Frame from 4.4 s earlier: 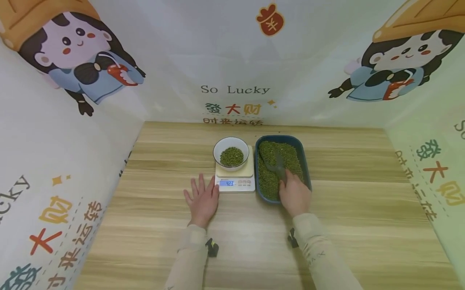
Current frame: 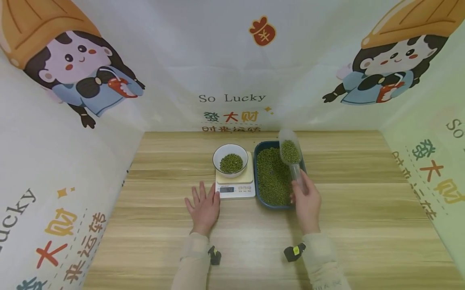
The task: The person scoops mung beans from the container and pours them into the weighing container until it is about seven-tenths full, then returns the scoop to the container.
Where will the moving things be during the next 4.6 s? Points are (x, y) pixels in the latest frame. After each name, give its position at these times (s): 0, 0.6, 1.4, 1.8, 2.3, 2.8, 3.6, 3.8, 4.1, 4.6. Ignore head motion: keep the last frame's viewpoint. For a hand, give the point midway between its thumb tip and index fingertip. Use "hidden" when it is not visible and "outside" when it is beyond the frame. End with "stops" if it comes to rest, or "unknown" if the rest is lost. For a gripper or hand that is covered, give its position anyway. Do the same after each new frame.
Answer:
translucent plastic scoop: (291, 156) (270, 151) (248, 161) (250, 160) (249, 161) (247, 162) stops
right hand: (287, 172) (272, 168) (253, 168) (255, 169) (255, 169) stops

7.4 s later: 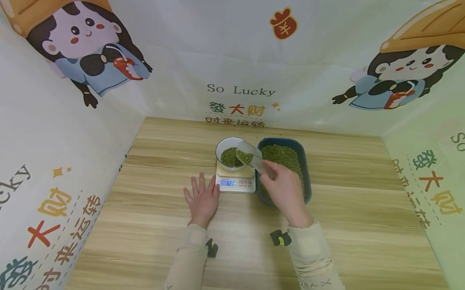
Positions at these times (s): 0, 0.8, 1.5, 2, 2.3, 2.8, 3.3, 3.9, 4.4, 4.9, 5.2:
translucent plastic scoop: (251, 157) (253, 157) (254, 155) (253, 154) (253, 154) (253, 153) (253, 154) (252, 154) (259, 148) (294, 160) (299, 175)
right hand: (255, 166) (256, 165) (256, 164) (254, 163) (254, 163) (254, 163) (254, 163) (254, 164) (269, 160) (301, 168) (308, 176)

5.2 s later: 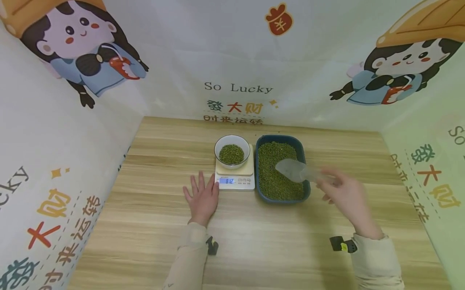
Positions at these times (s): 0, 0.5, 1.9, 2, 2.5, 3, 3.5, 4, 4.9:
translucent plastic scoop: (297, 172) (304, 189) (274, 162) (273, 162) (273, 165) (274, 166) (276, 163) (276, 159) (283, 154)
right hand: (306, 172) (303, 173) (276, 172) (275, 172) (273, 178) (270, 179) (271, 180) (272, 180) (277, 173)

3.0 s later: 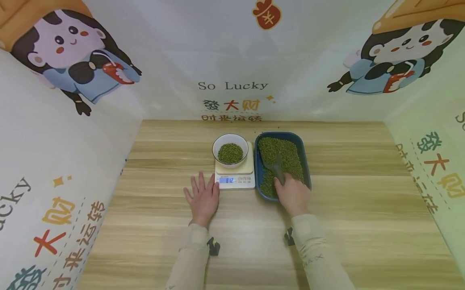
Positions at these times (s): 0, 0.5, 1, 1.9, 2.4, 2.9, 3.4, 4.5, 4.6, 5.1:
translucent plastic scoop: (273, 164) (275, 160) (275, 156) (282, 151) (284, 148) (290, 149) (282, 150) (255, 151) (254, 153) (252, 154)
right hand: (271, 177) (271, 178) (272, 178) (276, 171) (279, 170) (283, 168) (282, 167) (257, 161) (256, 163) (253, 163)

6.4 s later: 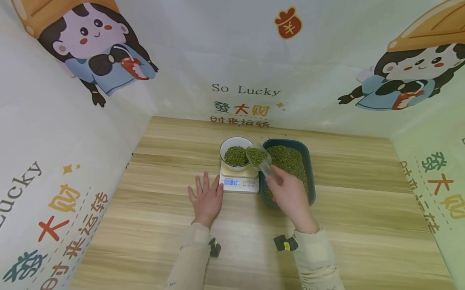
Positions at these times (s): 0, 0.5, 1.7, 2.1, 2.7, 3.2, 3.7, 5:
right hand: (261, 169) (260, 169) (259, 168) (258, 168) (259, 168) (257, 167) (257, 165) (252, 163)

